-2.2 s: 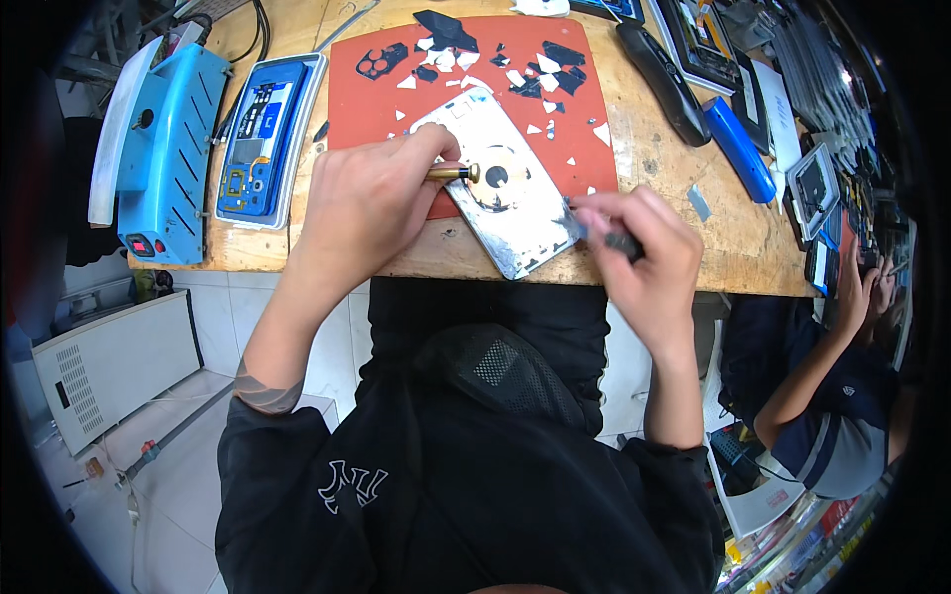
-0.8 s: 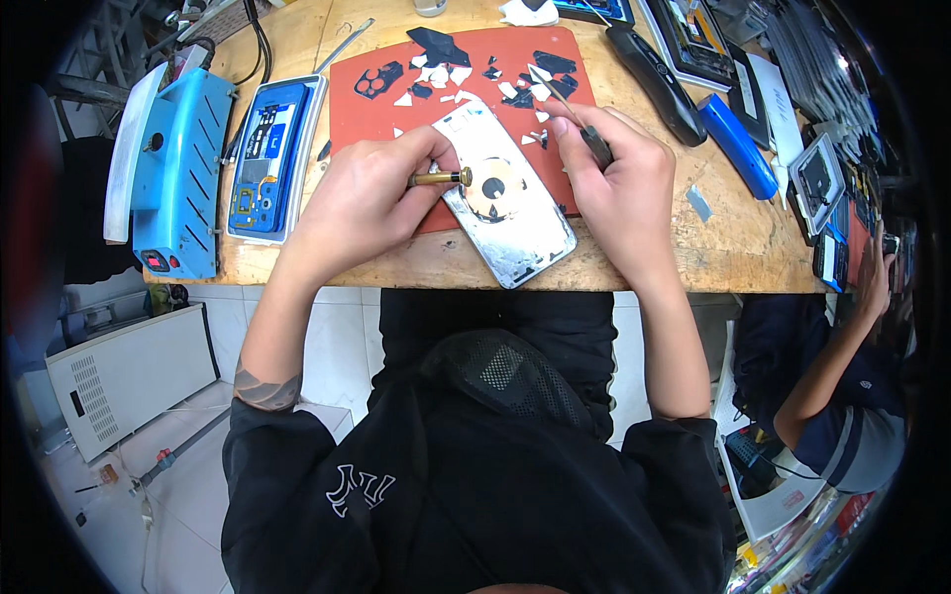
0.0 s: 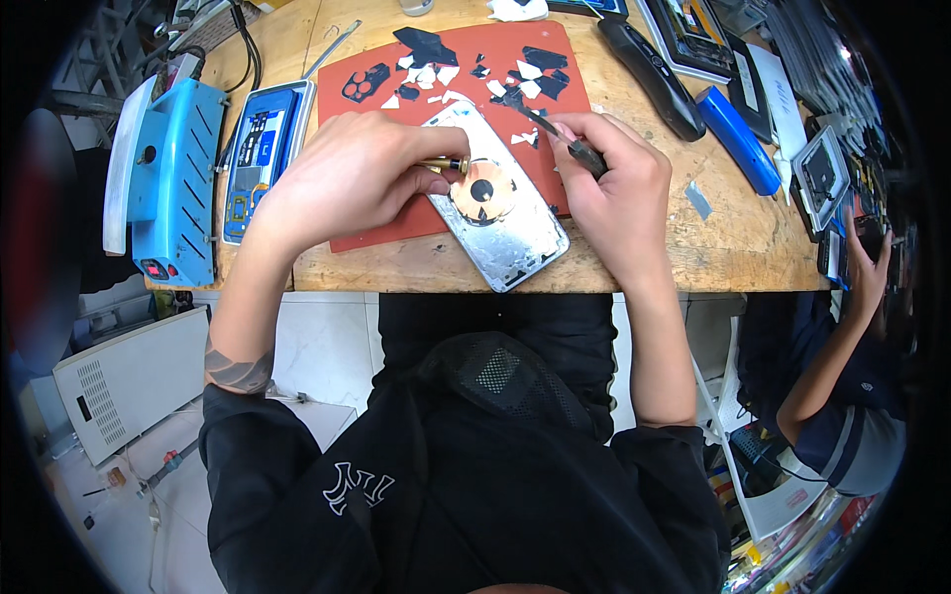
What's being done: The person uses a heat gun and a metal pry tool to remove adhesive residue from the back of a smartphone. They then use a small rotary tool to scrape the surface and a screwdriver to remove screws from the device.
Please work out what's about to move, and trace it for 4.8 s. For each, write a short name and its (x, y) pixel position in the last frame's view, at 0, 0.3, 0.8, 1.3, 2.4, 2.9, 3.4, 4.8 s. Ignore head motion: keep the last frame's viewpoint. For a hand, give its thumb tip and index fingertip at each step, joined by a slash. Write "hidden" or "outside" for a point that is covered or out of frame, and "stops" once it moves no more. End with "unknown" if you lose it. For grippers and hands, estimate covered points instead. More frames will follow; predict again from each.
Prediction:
brass glass-breaker pen: (438, 163) (440, 167) (437, 171) (428, 197) (410, 189) (411, 188) (409, 186) (374, 133)
black-handled scraper blade: (569, 143) (558, 144) (552, 188) (542, 296) (496, 222) (493, 214) (490, 202) (525, 237)
left hand: (430, 183)/(443, 157) (443, 180)/(450, 157) (432, 182)/(437, 156) (470, 253)/(400, 123) (467, 211)/(407, 139) (466, 205)/(409, 141) (465, 202)/(409, 141) (400, 133)/(391, 132)
right hand: (561, 147)/(558, 128) (554, 149)/(554, 132) (560, 216)/(556, 186) (552, 332)/(519, 275) (531, 278)/(499, 225) (531, 266)/(496, 214) (527, 250)/(496, 202) (500, 283)/(542, 249)

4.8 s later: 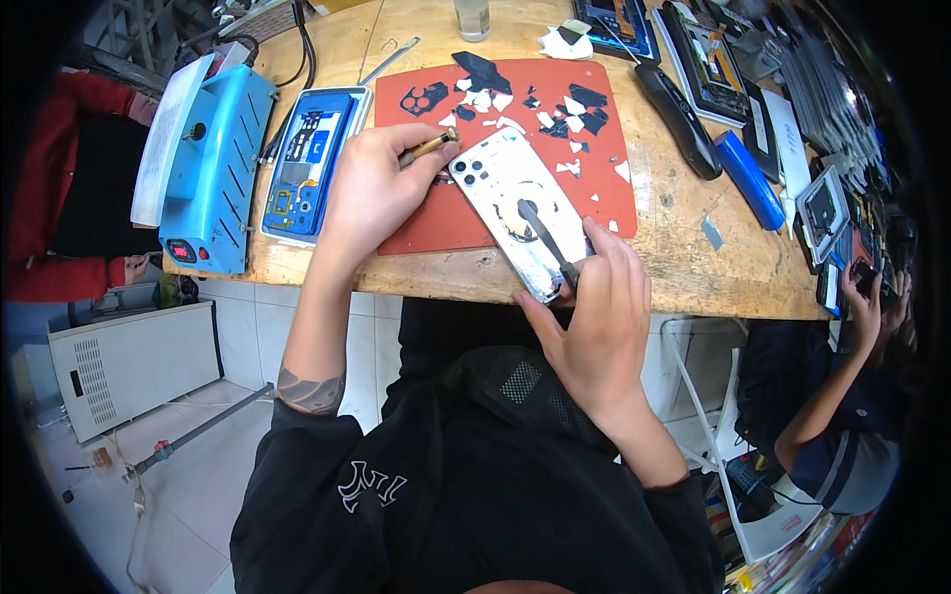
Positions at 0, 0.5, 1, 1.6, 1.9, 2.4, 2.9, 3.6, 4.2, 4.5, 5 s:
smartphone with exposed back: (523, 212) (528, 208) (539, 199) (478, 130) (426, 85) (335, 252) (324, 241) (496, 216) (649, 442) (626, 439) (573, 428)
red silicone work mat: (502, 151) (502, 151) (502, 151) (502, 151) (502, 151) (511, 153) (522, 173) (628, 205) (674, 358) (698, 415) (697, 344)
brass glass-breaker pen: (425, 147) (473, 112) (387, 85) (368, 113) (307, 82) (276, 241) (289, 223) (372, 170) (494, 275) (496, 310) (426, 307)
black-handled scraper blade: (559, 257) (578, 238) (625, 230) (561, 191) (679, 197) (688, 147) (658, 174) (734, 287) (699, 453) (682, 493) (711, 382)
left hand: (451, 150)/(440, 148) (504, 138)/(477, 126) (421, 78)/(423, 119) (441, 123)/(392, 130) (365, 89)/(323, 109) (315, 238)/(294, 262) (319, 220)/(301, 235) (403, 178)/(376, 185) (508, 289)/(516, 282) (513, 316)/(492, 324) (457, 332)/(432, 335)
right hand: (532, 299)/(575, 269) (542, 286)/(587, 263) (560, 278)/(606, 224) (481, 238)/(535, 181) (654, 181)/(659, 200) (643, 142)/(635, 141) (624, 183)/(620, 150) (703, 278)/(704, 247) (688, 440)/(698, 416) (691, 474)/(704, 459) (738, 224)/(738, 212)

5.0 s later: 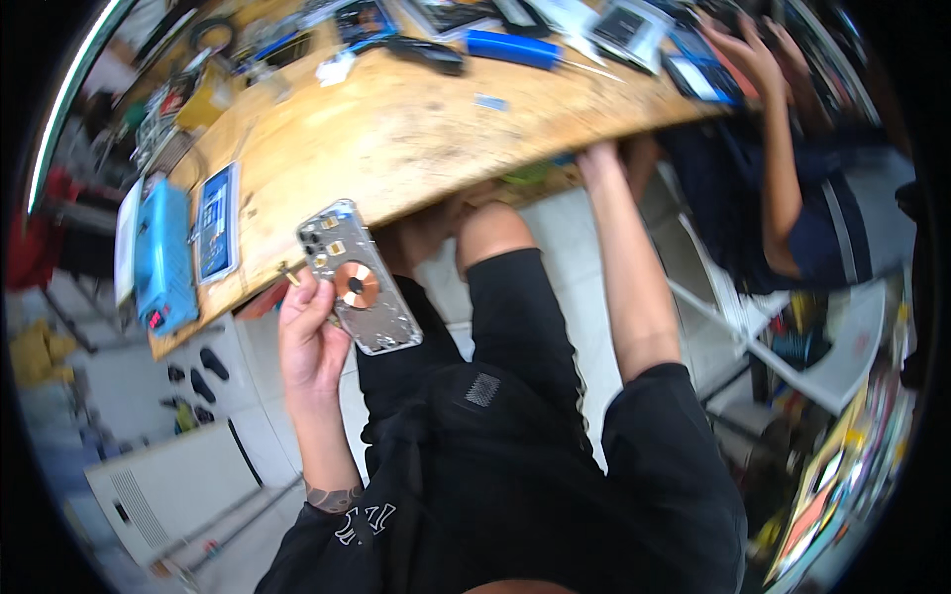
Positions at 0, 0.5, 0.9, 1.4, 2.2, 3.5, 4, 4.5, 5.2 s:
smartphone with exposed back: (357, 282) (262, 304) (283, 291) (297, 301) (213, 283) (304, 195) stops
red silicone work mat: (625, 233) (586, 185) (623, 176) (607, 177) (349, 172) (330, 176) stops
brass glass-breaker pen: (291, 278) (216, 313) (226, 299) (238, 306) (171, 291) hidden hidden hidden hidden
black-handled scraper blade: (662, 258) (610, 166) (652, 208) (674, 192) (406, 106) hidden hidden hidden hidden
left hand: (323, 291)/(307, 300) (249, 306)/(240, 320) (271, 290)/(258, 306) (282, 300)/(267, 315) (208, 271)/(202, 288) (286, 83)/(287, 82) (352, 98)/(347, 98) (533, 346)/(533, 326) (575, 361)/(548, 355)
right hand: (593, 110)/(591, 101) (621, 130)/(608, 125) (643, 185)/(649, 173) (642, 190)/(649, 175) (405, 128)/(407, 92) (474, 197)/(440, 139) (756, 427)/(767, 402) (687, 434)/(701, 418) (802, 531)/(801, 540)

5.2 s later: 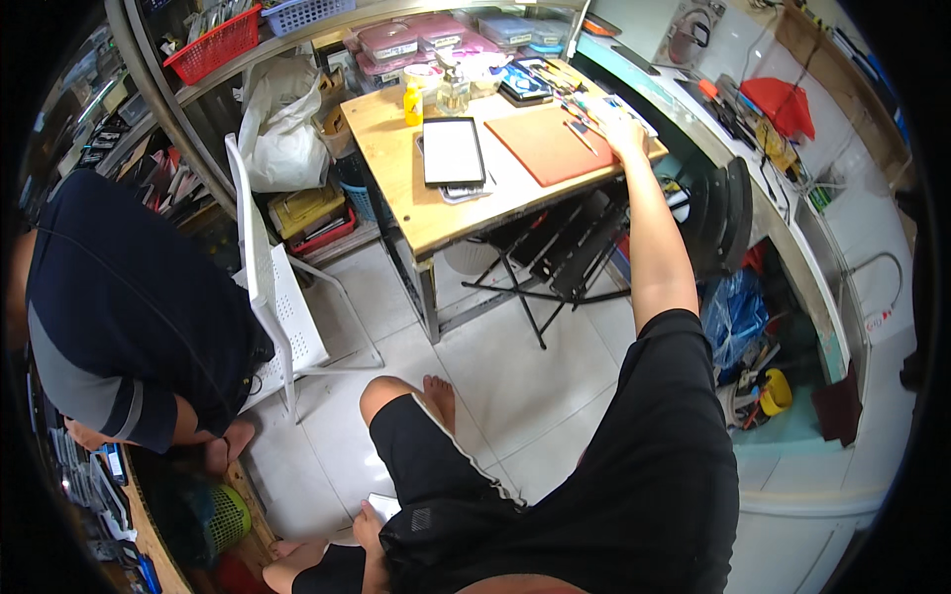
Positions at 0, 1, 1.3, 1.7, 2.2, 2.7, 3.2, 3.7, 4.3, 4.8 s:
silver rotary glue-remover tool: hidden (619, 82) (367, 353) (172, 587) outside outside outside outside outside outside
left hand: (362, 499)/(370, 510) (367, 493)/(374, 509) (375, 506)/(387, 515) (394, 513)/(396, 515) outside unknown
right hand: (594, 118)/(610, 111) (594, 91)/(619, 90) (363, 337)/(343, 303) (156, 589)/(161, 563) outside outside outside outside outside outside

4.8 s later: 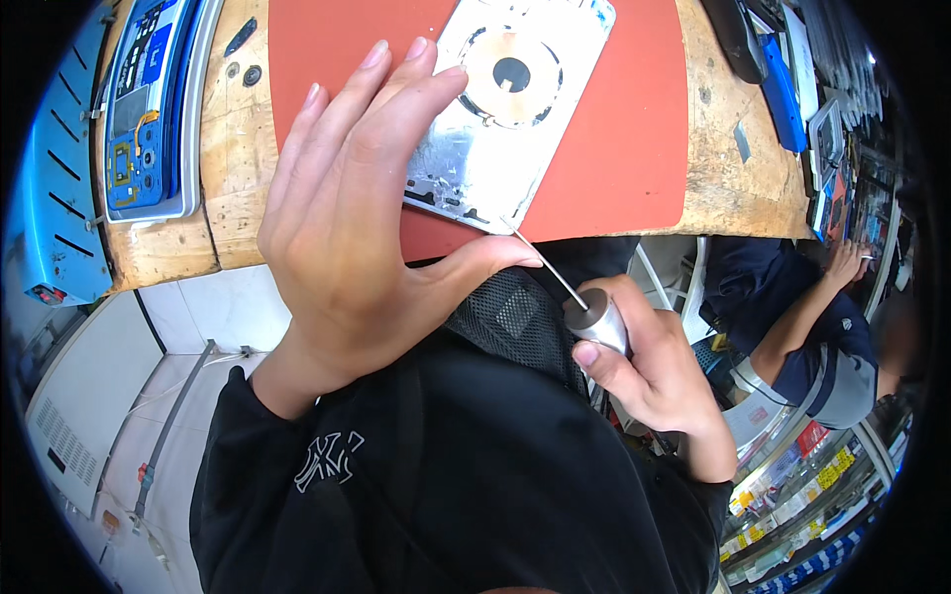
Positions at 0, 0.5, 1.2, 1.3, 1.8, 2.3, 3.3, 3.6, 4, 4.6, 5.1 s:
smartphone with exposed back: (507, 92) (507, 86) (510, 84) (510, 84) (509, 81) (509, 81) (513, 79) (514, 78) (509, 76) (522, 72) (522, 72)
silver rotary glue-remover tool: (599, 327) (588, 333) (589, 326) (590, 326) (593, 321) (598, 314) (588, 315) (585, 313) (581, 313) (587, 351) (498, 397)
left hand: (508, 251)/(444, 74) (507, 247)/(438, 78) (505, 234)/(443, 80) (504, 233)/(441, 81) (526, 224)/(546, 160) (512, 224)/(537, 170) (487, 209)/(563, 147) (486, 205)/(566, 141) (487, 207)/(569, 131) (542, 206)/(528, 148) (340, 423)/(382, 321)
right hand: (572, 352)/(581, 299) (559, 355)/(562, 308) (563, 340)/(555, 304) (565, 335)/(555, 304) (566, 327)/(555, 299) (572, 313)/(558, 293) (581, 286)/(541, 267) (583, 280)/(541, 261) (583, 267)/(534, 267) (583, 341)/(540, 321) (471, 431)/(433, 367)

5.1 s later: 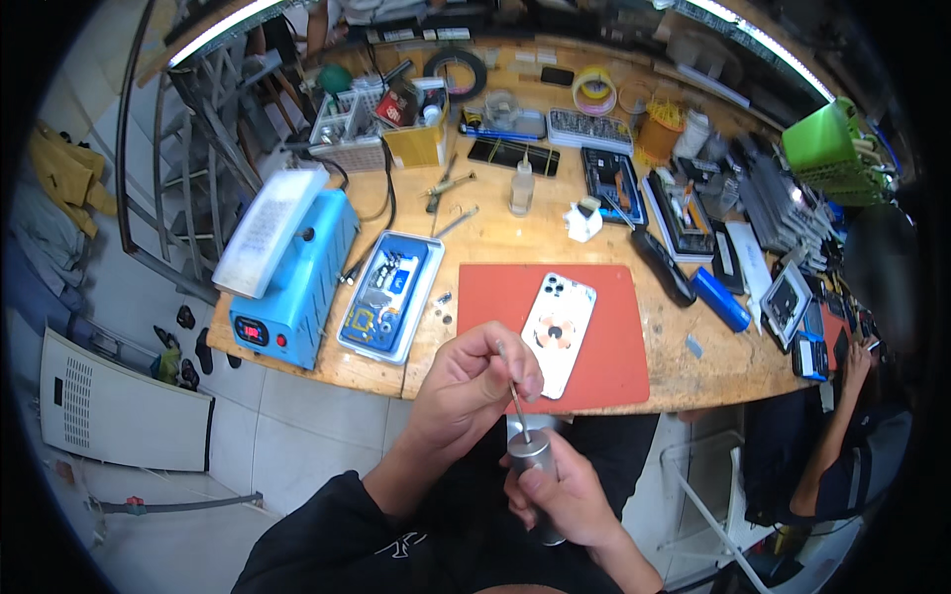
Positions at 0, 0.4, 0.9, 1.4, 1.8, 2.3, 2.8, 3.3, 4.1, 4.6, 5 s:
silver rotary glue-remover tool: (535, 469) (529, 486) (576, 459) (599, 471) (589, 469) (630, 438) (638, 429) (629, 429) (619, 428) (615, 437) (619, 441)
left hand: (504, 361)/(505, 375) (486, 377)/(482, 389) (542, 325)/(550, 305) (518, 452)/(528, 438) (490, 451)/(495, 444) (554, 412)/(514, 319) (556, 419)/(522, 332) stops
right hand: (519, 474)/(503, 460) (520, 507)/(491, 475) (557, 473)/(544, 452) (579, 497)/(610, 464) (573, 500)/(610, 463) (601, 454)/(625, 423) (605, 449)/(641, 428) (598, 448)/(633, 428) (586, 447)/(621, 426) (579, 452)/(612, 433) (582, 453)/(616, 438)

